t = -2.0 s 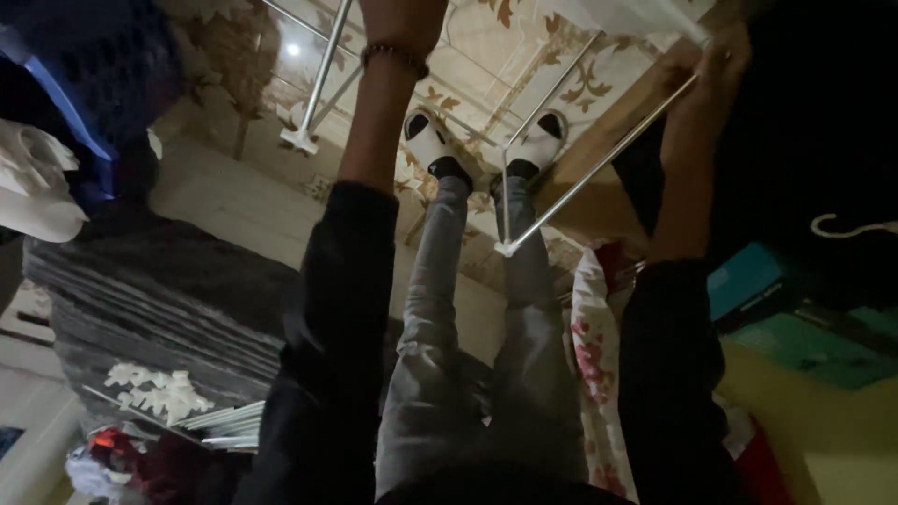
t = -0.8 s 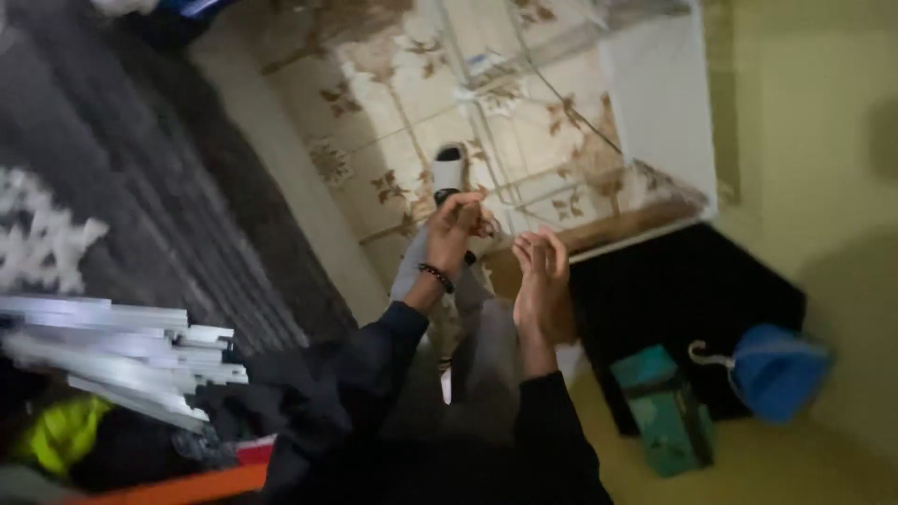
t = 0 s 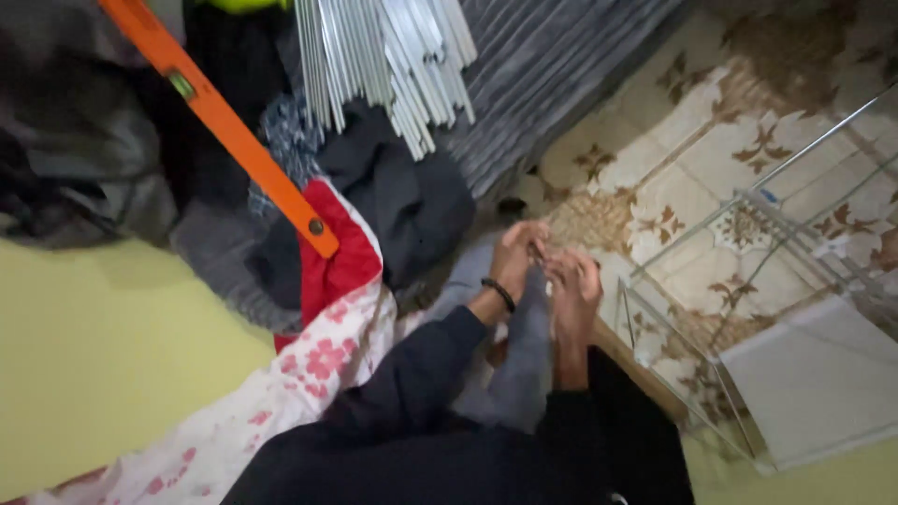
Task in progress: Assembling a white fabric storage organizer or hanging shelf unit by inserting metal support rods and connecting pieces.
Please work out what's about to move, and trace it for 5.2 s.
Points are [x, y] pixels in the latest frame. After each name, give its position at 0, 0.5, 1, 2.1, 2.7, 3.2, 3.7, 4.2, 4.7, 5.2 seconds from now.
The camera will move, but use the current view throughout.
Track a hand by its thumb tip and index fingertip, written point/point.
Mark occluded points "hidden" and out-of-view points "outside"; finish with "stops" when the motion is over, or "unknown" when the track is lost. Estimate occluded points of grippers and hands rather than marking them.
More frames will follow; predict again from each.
silver metal rod: hidden hidden [450, 43] [459, 97] [511, 180] [647, 316] [718, 403] [728, 374] [806, 353] [762, 316]
white fabric shelf panel: [814, 379] [814, 379] [814, 379] [814, 379] [814, 379] [814, 379] [814, 379] [814, 379] [814, 379] [798, 420]
left hand: [536, 231]/[546, 240] [431, 152]/[446, 150] [415, 120]/[437, 123] [472, 137]/[482, 139] [538, 192]/[546, 196] [606, 255]/[608, 255] [706, 356]/[703, 357] [700, 348]/[697, 336] [736, 353]/[720, 359] [694, 344]/[691, 353]
right hand: [571, 261]/[567, 250] [476, 133]/[486, 126] [459, 108]/[469, 112] [486, 211]/[488, 209] [614, 250]/[609, 247] [713, 400]/[705, 399] [745, 442]/[727, 431] [753, 398]/[735, 392] [762, 422]/[747, 435] [760, 402]/[753, 412]

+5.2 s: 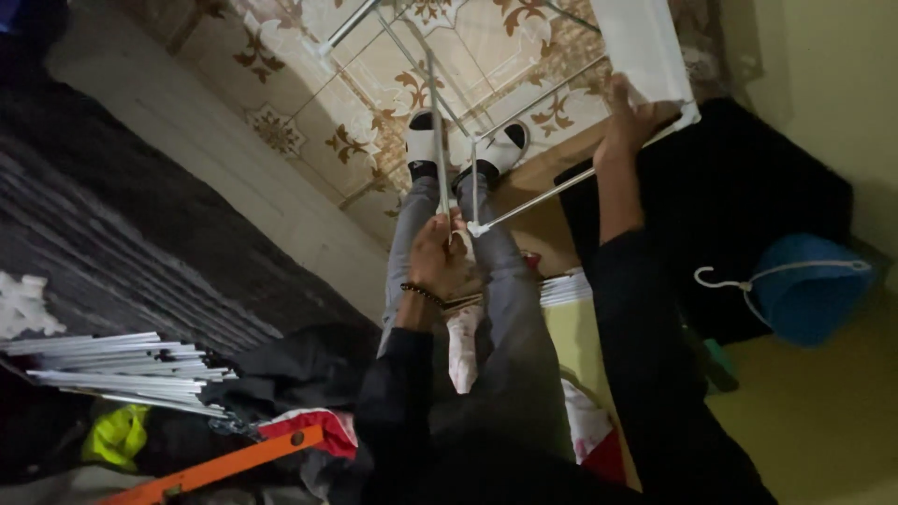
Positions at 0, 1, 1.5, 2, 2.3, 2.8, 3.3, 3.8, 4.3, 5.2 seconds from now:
silver metal rod: [436, 119] [352, 211] [340, 176] [353, 166] [387, 163] [513, 221] [523, 286] [506, 283] [504, 285] [499, 281]
white fabric shelf panel: [641, 49] [500, 141] [457, 159] [442, 158] [453, 165] [459, 181] [454, 212] [439, 210] stops
left hand: [441, 215]/[459, 213] [408, 233]/[419, 228] [376, 222]/[400, 205] [398, 233]/[405, 218] [408, 243]/[403, 226] [394, 247]/[397, 219] [391, 225]/[394, 205] [399, 218]/[398, 205] stops
right hand: [618, 78]/[649, 71] [475, 210]/[472, 206] [442, 228]/[444, 222] [427, 247]/[443, 257] [361, 228]/[372, 203] [478, 221]/[483, 214] [518, 278]/[517, 272] [509, 277]/[502, 272] stops

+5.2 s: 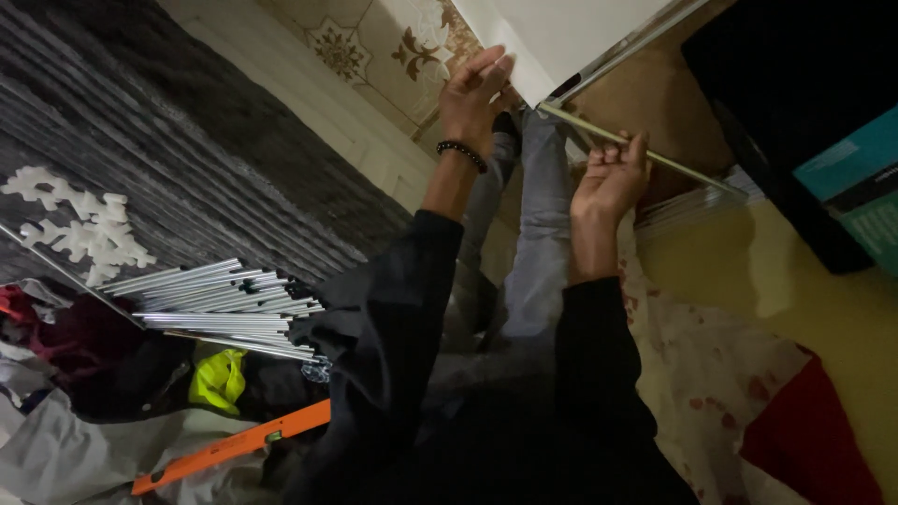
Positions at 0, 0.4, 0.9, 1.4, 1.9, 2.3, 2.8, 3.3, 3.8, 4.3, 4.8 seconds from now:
silver metal rod: [640, 150] [649, 155] [633, 164] [600, 142] [580, 119] [583, 133] [532, 68] hidden hidden hidden hidden
white fabric shelf panel: [561, 35] [563, 33] [552, 29] [548, 51] [561, 58] [583, 37] [585, 38] outside outside outside outside
left hand: [505, 64]/[499, 52] [509, 65]/[503, 52] [523, 71]/[469, 31] [533, 91]/[509, 65] [555, 90]/[549, 82] [563, 101]/[552, 104] [555, 105]/[549, 97] [557, 104]/[549, 88] [525, 106]/[520, 84] [539, 111]/[525, 84] [533, 109]/[516, 88]
right hand: [648, 138]/[637, 141] [643, 139]/[636, 134] [621, 145]/[611, 138] [587, 126]/[582, 109] [612, 137]/[596, 130] [626, 159]/[624, 149] [571, 116]/[569, 101] [581, 119]/[601, 107] [455, 19]/outside outside [466, 67]/[507, 66]

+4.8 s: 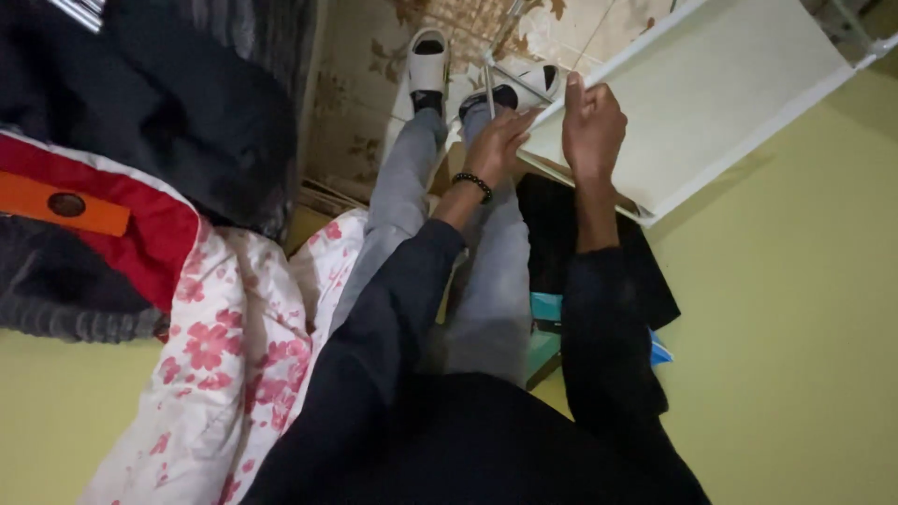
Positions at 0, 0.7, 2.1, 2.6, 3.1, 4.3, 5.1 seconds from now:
white fabric shelf panel: [695, 105] [692, 94] [703, 89] [661, 91] [666, 88] [733, 102] [746, 81]
metal rod rack frame with white connectors: [631, 91] [631, 91] [669, 52] [639, 52] [641, 47] outside outside
left hand: [526, 132]/[537, 109] [511, 141]/[509, 121] [512, 136]/[507, 131] [510, 153]/[505, 142] [519, 157]/[516, 140] outside outside
right hand: [575, 74]/[578, 106] [590, 58]/[585, 87] outside unknown

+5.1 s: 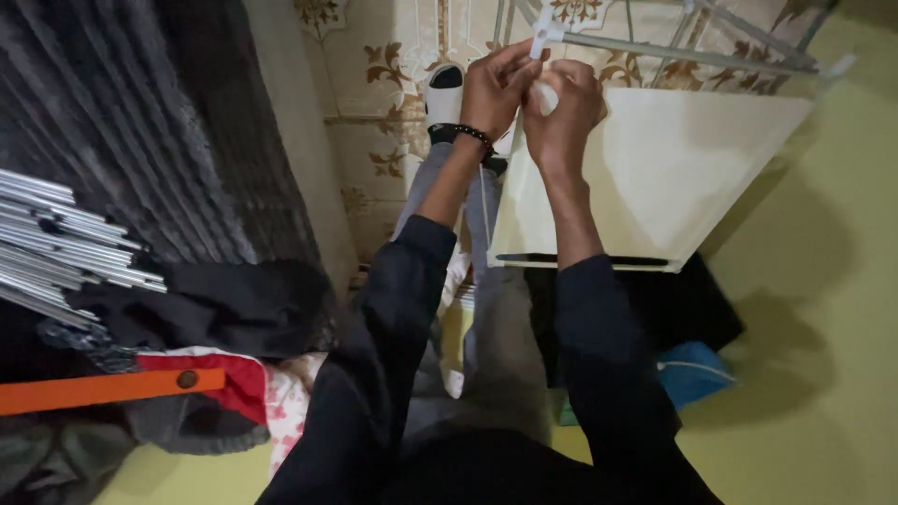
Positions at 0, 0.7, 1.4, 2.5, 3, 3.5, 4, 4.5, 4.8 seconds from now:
white fabric shelf panel: [645, 175] [669, 182] stops
metal rod rack frame with white connectors: [624, 112] [588, 191] [595, 189] [596, 181] [608, 182] [620, 167] [626, 169] [619, 153] [630, 107]
left hand: [535, 64]/[538, 41] [508, 61]/[515, 46] [517, 39]/[526, 36] [527, 16]/[538, 30] unknown
right hand: [531, 90]/[542, 81] [502, 255]/[482, 263] [497, 253]/[481, 263] [518, 239]/[520, 237] [545, 235]/[551, 224] [530, 231]/[519, 221] [546, 235]/[533, 227] [562, 255]/[545, 246] [581, 256]/[566, 250]

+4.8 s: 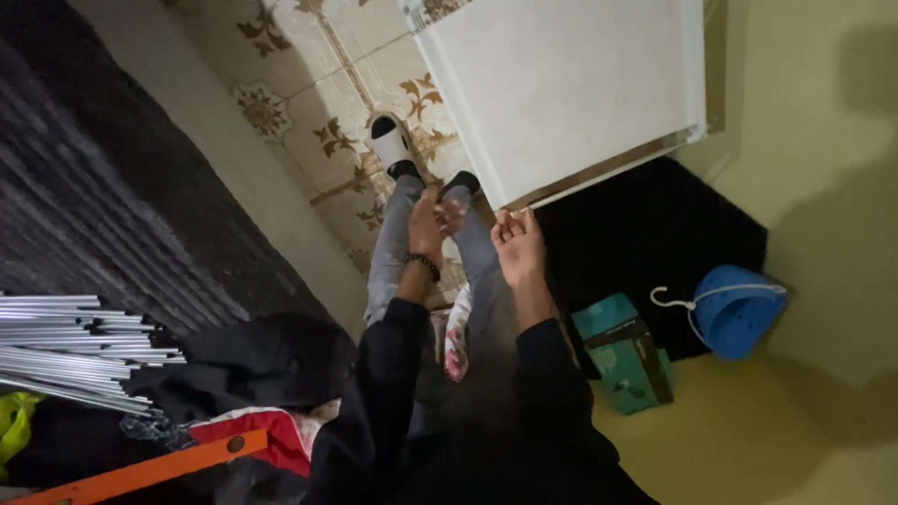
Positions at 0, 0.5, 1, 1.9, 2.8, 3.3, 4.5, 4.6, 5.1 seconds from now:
silver metal rod: hidden hidden hidden [78, 331] [73, 341] [94, 380] [176, 493] [183, 494] [184, 486]
left hand: [424, 193]/[440, 199] [393, 230]/[411, 216] [327, 280]/[340, 270] [197, 351]/[216, 336] [177, 349]/[200, 330] [148, 370]/[158, 359] [57, 447]/[87, 410] [53, 447]/[94, 413] [33, 435]/[83, 427]
right hand: [532, 210]/[517, 211] [498, 201]/[482, 200] [362, 254]/[357, 252] [129, 346]/[138, 331] [172, 379]/[176, 370] [187, 424]/[194, 410] outside outside outside

